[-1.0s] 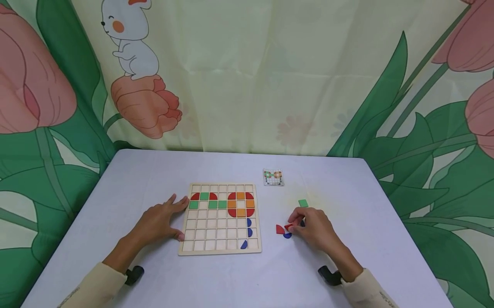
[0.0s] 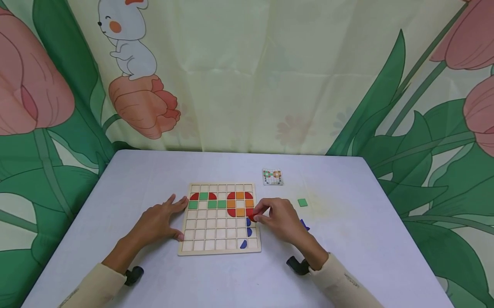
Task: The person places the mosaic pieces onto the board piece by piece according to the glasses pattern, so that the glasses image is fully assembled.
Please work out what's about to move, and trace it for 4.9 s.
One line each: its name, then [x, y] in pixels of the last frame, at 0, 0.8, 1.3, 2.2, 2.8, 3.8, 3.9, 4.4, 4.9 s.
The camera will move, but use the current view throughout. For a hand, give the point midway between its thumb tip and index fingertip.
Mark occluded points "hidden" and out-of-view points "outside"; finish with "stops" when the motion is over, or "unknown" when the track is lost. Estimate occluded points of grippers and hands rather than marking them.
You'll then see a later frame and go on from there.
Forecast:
red quarter-circle piece: [252, 217] [222, 215] [204, 215] [192, 214] stops
right hand: [255, 218] [226, 216] [208, 215] [196, 212] [194, 213] [211, 212] [214, 213] [238, 212] [264, 210]

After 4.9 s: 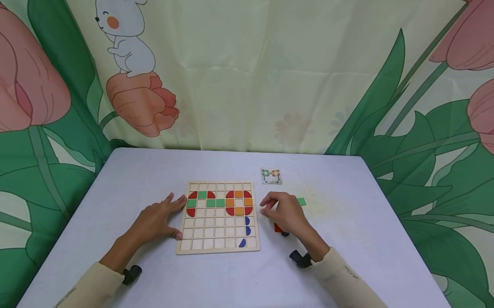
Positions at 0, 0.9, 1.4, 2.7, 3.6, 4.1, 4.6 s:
green square piece: [302, 201] [301, 200] [300, 200] [279, 202] [253, 199] [234, 200] [218, 202]
right hand: [263, 210] [297, 200] [303, 200] [284, 201] [257, 199] [238, 200] [221, 202]

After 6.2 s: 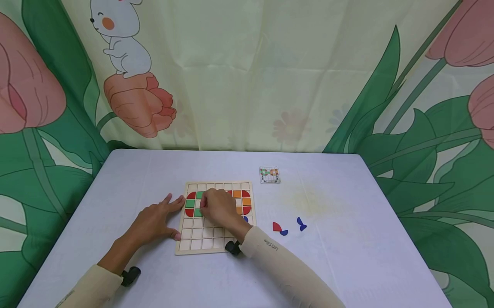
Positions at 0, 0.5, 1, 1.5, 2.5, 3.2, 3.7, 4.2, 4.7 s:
red quarter-circle piece: [276, 227] [276, 227] [276, 227] [276, 227] [276, 227] [276, 227] [268, 227] [255, 222] [240, 218]
right hand: [203, 211] [202, 209] [212, 211] [237, 211] [275, 221] [278, 229] [268, 229] [256, 223] [244, 219]

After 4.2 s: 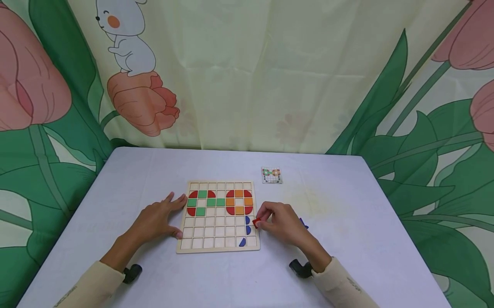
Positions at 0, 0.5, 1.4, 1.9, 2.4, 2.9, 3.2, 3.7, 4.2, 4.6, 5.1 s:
red quarter-circle piece: [257, 222] [242, 217] [217, 212] [211, 211] stops
right hand: [258, 223] [246, 219] [220, 212] [215, 210] [213, 210] [213, 210] [212, 209] [221, 207] [244, 210] [262, 215] [282, 226]

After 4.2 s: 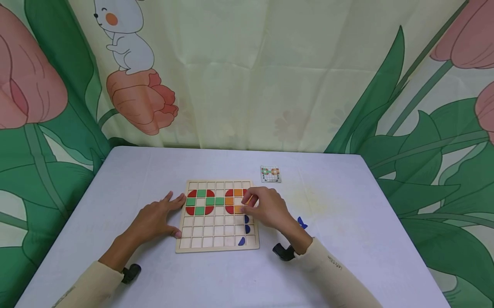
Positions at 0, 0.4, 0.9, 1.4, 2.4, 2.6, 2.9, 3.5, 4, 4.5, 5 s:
blue semicircle piece: [285, 232] [285, 232] [285, 232] [284, 231] [265, 226] [256, 223] [241, 221] [214, 219] [196, 216] [189, 218] [190, 222]
right hand: [244, 209] [261, 214] [282, 225] [287, 235] [266, 230] [257, 227] [241, 225] [215, 220] [198, 216] [190, 217] [190, 221]

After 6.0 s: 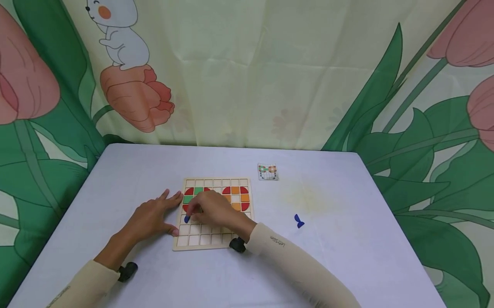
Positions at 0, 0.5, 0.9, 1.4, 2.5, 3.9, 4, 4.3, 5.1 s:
blue semicircle piece: [297, 217] [297, 217] [297, 217] [297, 217] hidden [296, 217] [296, 217] [296, 217] [279, 215]
right hand: [191, 219] [188, 220] [186, 219] [194, 215] [259, 213] [297, 218] [297, 219] [297, 220] [279, 218]

